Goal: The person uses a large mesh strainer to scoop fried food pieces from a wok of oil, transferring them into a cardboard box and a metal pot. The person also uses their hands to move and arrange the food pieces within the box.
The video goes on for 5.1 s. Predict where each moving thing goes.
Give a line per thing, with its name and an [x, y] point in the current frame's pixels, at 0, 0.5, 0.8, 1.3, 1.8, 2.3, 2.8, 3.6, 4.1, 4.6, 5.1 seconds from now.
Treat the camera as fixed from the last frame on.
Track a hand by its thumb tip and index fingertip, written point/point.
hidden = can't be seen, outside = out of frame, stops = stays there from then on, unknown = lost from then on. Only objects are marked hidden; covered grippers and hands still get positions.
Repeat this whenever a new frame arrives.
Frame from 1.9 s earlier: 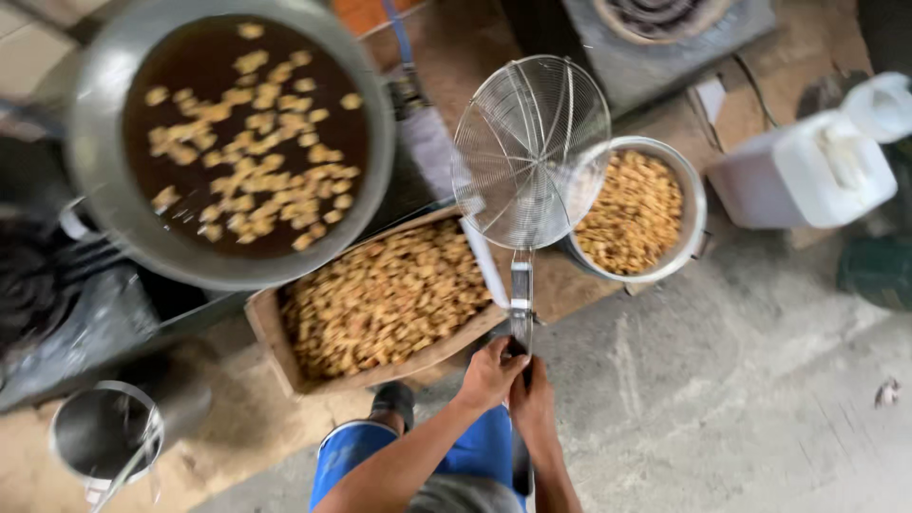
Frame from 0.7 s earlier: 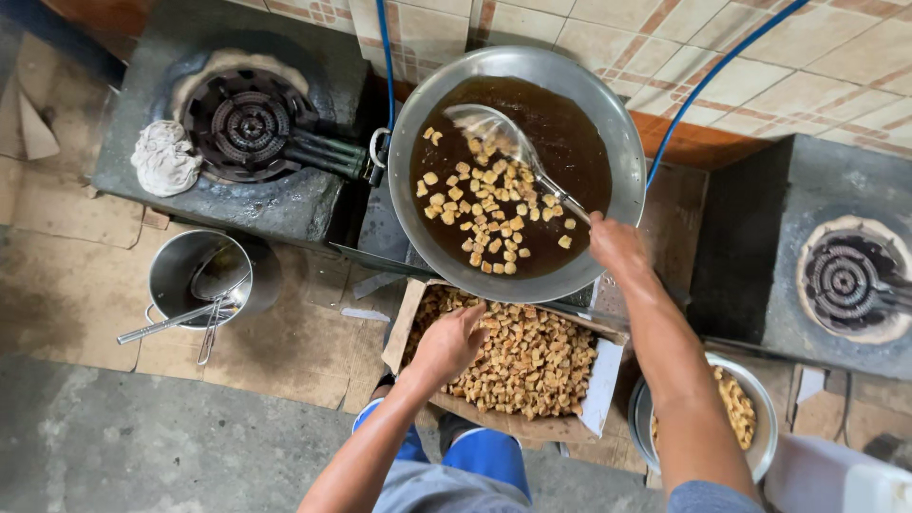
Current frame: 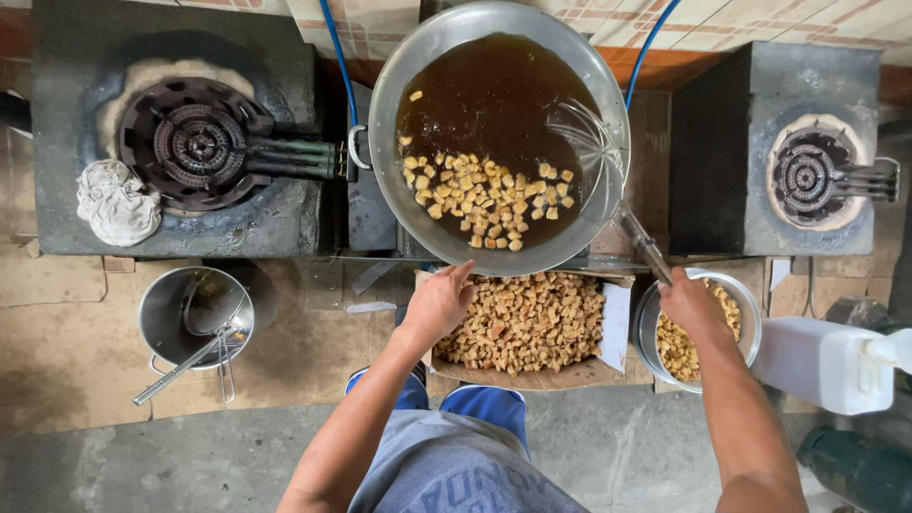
large wire mesh strainer: [596, 171] [512, 213] [471, 181] [495, 117] [533, 142] [524, 116] [466, 162] [526, 197] [545, 269] [531, 274] [555, 255]
batch of golden fried pieces: [484, 192] [466, 194] [457, 160] [487, 96] [523, 122] [512, 85] [451, 136] [519, 178] [542, 256] [528, 261] [552, 241]
left hand: [471, 288]/[468, 261] [447, 297]/[446, 270] [434, 298]/[435, 272] [420, 297]/[422, 272] [425, 292]/[429, 267] [416, 297]/[418, 270] [415, 300]/[421, 274] [482, 346]/[481, 324] [539, 403]/[538, 387] [555, 442]/[535, 424] [552, 458]/[533, 440]
right hand: [663, 284]/[675, 282] [539, 315]/[540, 318] [479, 278]/[479, 291] [486, 227]/[488, 237] [521, 254]/[522, 264] [541, 222]/[545, 228] [481, 284]/[480, 291] [526, 331]/[526, 343] [552, 391]/[554, 402] [533, 395]/[535, 404] [534, 405]/[536, 417]

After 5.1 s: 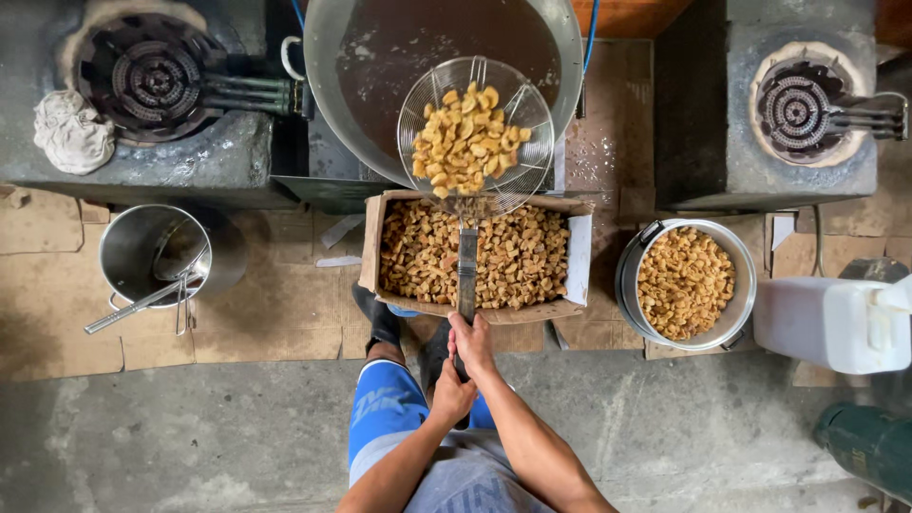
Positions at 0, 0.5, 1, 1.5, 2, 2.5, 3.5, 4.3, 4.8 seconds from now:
large wire mesh strainer: [475, 160] [464, 152] [458, 174] [456, 169] [454, 175] [487, 172] [745, 353] [746, 318] [502, 270]
batch of golden fried pieces: [466, 140] [455, 139] [446, 164] [445, 161] [441, 168] [484, 164] [782, 349] hidden hidden
left hand: [478, 375]/[463, 362] [472, 364]/[448, 357] [465, 363]/[443, 358] [462, 372]/[442, 367] [462, 374]/[444, 370] [476, 386]/[450, 374] [618, 470]/[618, 449] [599, 442]/[585, 422] [458, 507]/[438, 491]
right hand: [451, 312]/[453, 325] [441, 304]/[443, 314] [434, 306]/[436, 316] [434, 313]/[435, 323] [434, 314]/[435, 326] [454, 325]/[454, 334] [660, 415]/[661, 421] [639, 389]/[638, 391] [454, 446]/[453, 434]

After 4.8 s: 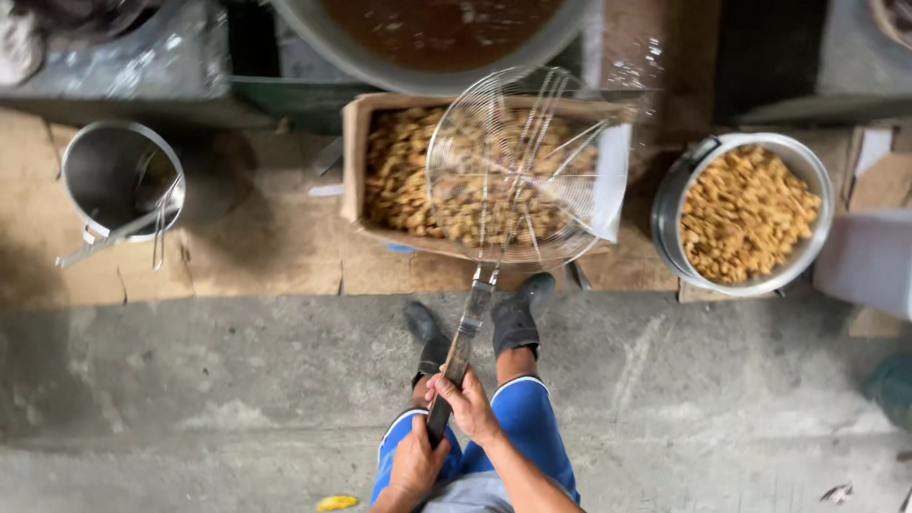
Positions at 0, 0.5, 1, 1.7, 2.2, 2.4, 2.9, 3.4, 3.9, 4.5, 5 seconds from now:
large wire mesh strainer: [513, 192] [415, 177] [410, 181] [386, 192] stops
handful of cubed food pieces: hidden hidden hidden [524, 185] [529, 197] [533, 198] [526, 195] [384, 178] stops
left hand: [445, 440]/[425, 423] [416, 405]/[398, 398] [416, 390]/[398, 378] [523, 216]/[484, 210] [493, 193]/[471, 214] [493, 196]/[474, 217] [495, 196]/[480, 197] [413, 252]/[404, 248] [470, 238]/[462, 239] [473, 209]/[466, 222] [473, 192]/[473, 214]
right hand: [441, 380]/[441, 368] [388, 349]/[394, 342] [436, 323]/[437, 310] [531, 130]/[558, 123] [532, 161]/[542, 165] [534, 164]/[534, 172] [537, 165]/[520, 160] [513, 129]/[513, 126] [500, 178]/[503, 156] [524, 143]/[534, 135] [539, 147]/[541, 160]

